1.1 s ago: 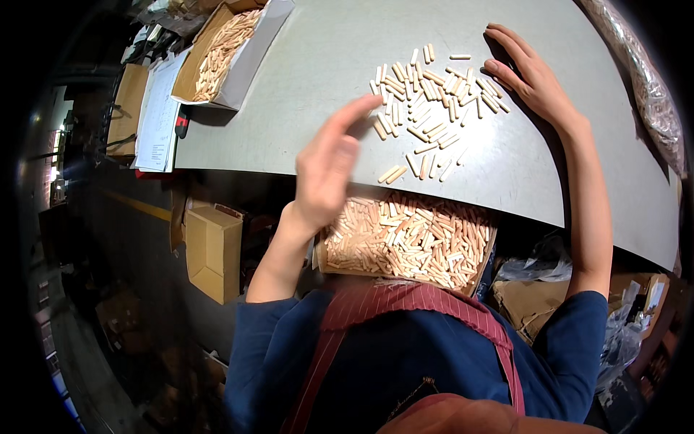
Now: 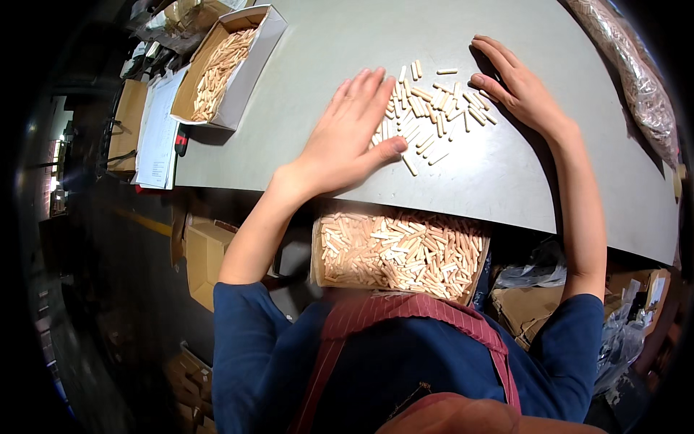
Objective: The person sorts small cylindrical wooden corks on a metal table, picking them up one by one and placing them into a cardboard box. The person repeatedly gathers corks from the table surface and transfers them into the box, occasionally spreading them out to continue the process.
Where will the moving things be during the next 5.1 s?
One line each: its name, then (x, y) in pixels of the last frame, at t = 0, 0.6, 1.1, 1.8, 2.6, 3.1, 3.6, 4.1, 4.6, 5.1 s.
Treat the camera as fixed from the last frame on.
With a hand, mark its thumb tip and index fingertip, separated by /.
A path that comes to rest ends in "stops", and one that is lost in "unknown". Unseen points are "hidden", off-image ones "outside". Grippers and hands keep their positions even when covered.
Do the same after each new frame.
bunch of small wooden corks: (425, 111) (420, 125) (420, 125) (431, 123) (428, 116) (432, 131) (425, 134) (412, 139) (417, 144) (420, 152)
left hand: (400, 144)/(388, 81) (361, 188)/(353, 114) (335, 138)/(360, 96) (415, 189)/(419, 129) (406, 71)/(403, 41) (443, 95)/(451, 60) (415, 126)/(425, 86) (320, 134)/(340, 108) (375, 97)/(386, 77) (435, 108)/(455, 92)
right hand: (475, 78)/(478, 42) (473, 79)/(477, 40) (479, 77)/(480, 41) (475, 79)/(476, 43) (460, 90)/(461, 46) (476, 76)/(477, 43) (475, 78)/(477, 42) (456, 89)/(463, 48) (472, 68)/(472, 38) (470, 76)/(465, 48)

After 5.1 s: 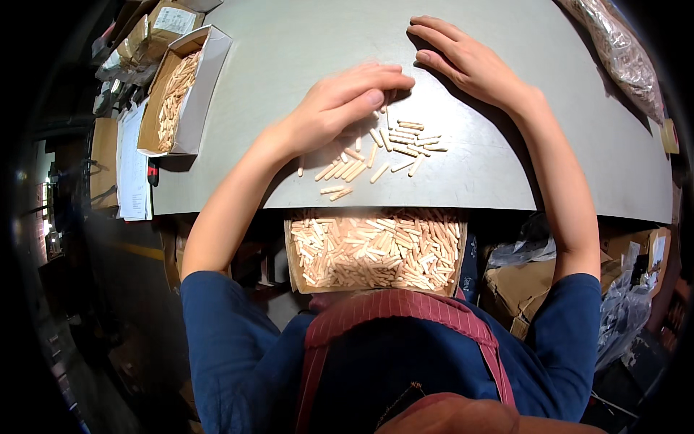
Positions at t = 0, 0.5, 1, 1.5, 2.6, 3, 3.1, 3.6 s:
bunch of small wooden corks: (376, 145) (363, 162) (377, 156) hidden hidden hidden hidden hidden
left hand: (380, 97)/(403, 76) (231, 114)/(270, 91) (326, 151)/(337, 105) (316, 241)/(345, 203) (367, 222)/(370, 215) (371, 226)/(371, 219) (372, 225)/(373, 219) (374, 235)/(374, 226)
right hand: (420, 57)/(413, 28) (426, 49)/(414, 30) (429, 126)/(399, 109) (426, 222)/(387, 208) (401, 268)/(403, 242) (406, 260)/(405, 240) (408, 259)/(406, 242) (414, 259)/(410, 243)

